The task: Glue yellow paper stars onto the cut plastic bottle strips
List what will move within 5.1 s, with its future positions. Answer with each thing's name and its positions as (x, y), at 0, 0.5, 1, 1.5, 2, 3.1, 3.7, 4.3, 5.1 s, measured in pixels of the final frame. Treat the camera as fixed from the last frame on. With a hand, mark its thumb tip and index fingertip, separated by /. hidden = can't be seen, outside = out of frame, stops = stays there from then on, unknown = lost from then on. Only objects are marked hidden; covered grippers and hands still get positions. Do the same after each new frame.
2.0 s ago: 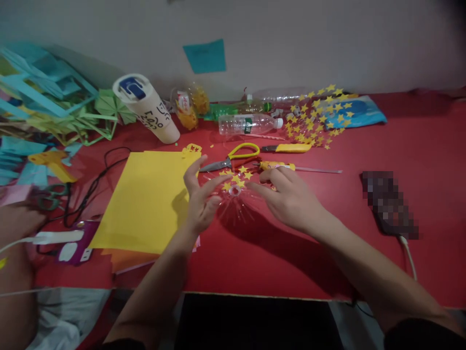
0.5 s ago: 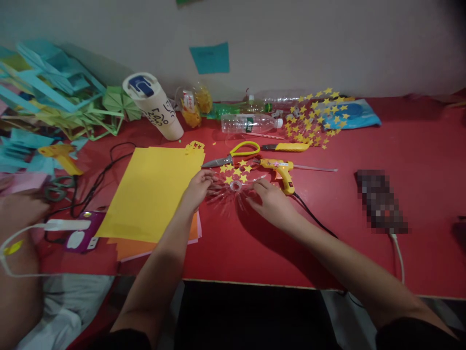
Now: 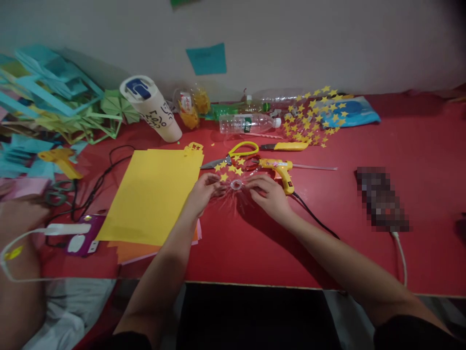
cut clear plastic bottle top with strips and yellow stars: (236, 185) (245, 178) (237, 183) (235, 183) (237, 185) (239, 187) (237, 188) (233, 188) (225, 182)
left hand: (221, 183)/(217, 179) (203, 169)/(205, 171) (243, 194)/(232, 183) (239, 190)/(230, 183) (242, 191)/(237, 187) (243, 197)/(242, 187) (242, 199)/(238, 189) (236, 198)/(232, 190) (229, 189)/(226, 179)
right hand: (250, 189)/(244, 189) (259, 178)/(253, 181) (252, 188)/(246, 189) (280, 179)/(271, 181) (261, 181)/(255, 179) (262, 190)/(255, 196) (253, 192)/(251, 189) (251, 191)/(250, 192) (322, 197)/(317, 184)

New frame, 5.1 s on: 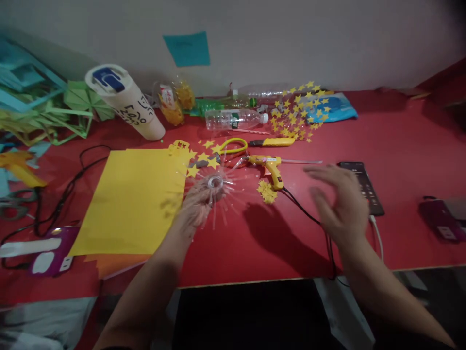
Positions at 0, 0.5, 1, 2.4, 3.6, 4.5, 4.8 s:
cut clear plastic bottle top with strips and yellow stars: (215, 182) (214, 183) (214, 181) (215, 181) (202, 176) stops
black smartphone: (361, 188) (361, 188) (361, 188) (361, 188) (282, 161) (271, 169) (272, 172)
left hand: (219, 189)/(216, 178) (219, 189)/(216, 178) (218, 189)/(214, 176) (219, 189)/(215, 177) (205, 174)/(203, 169) stops
right hand: (311, 192)/(307, 179) (399, 200)/(389, 212) (389, 216)/(384, 209) (372, 205)/(390, 198) (297, 189)/(288, 156) (285, 177)/(278, 164) (284, 176)/(277, 161)

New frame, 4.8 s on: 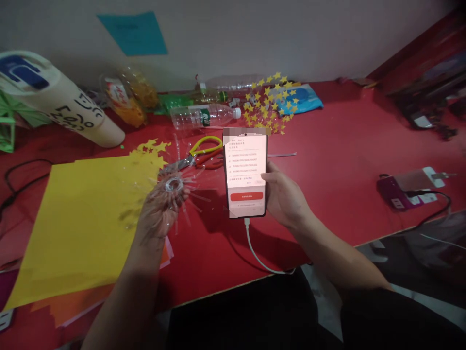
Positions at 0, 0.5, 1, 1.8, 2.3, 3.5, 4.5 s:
black smartphone: (246, 174) (243, 176) (238, 177) (234, 175) (225, 163) (236, 152) (237, 150)
right hand: (259, 176)/(251, 161) (253, 169)/(241, 162) (246, 168)/(237, 163) (238, 158)/(228, 159) (230, 154)/(218, 146) (246, 140)/(235, 129) (251, 134)/(239, 132)

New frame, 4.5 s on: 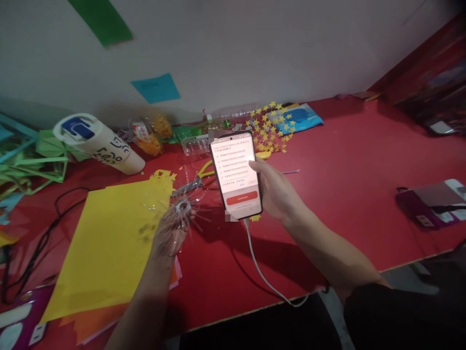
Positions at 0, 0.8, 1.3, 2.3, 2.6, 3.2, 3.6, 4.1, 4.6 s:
right hand: (247, 163)/(237, 160) (249, 163)/(238, 159) (249, 161)/(238, 158) (249, 166)/(241, 159) (253, 158)/(240, 157) stops

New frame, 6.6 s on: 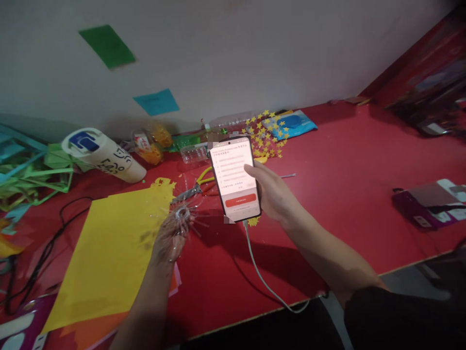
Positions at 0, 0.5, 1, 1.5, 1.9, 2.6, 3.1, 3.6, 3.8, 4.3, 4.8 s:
black smartphone: (236, 179) (236, 179) (235, 179) (235, 181) (234, 185) (243, 201) stops
right hand: (243, 172)/(235, 164) (246, 184)/(236, 164) (243, 174)/(235, 164) (243, 169)/(233, 167) (243, 181)/(238, 171) (254, 202)/(246, 182) (255, 201)/(246, 182) (254, 189)/(244, 180) stops

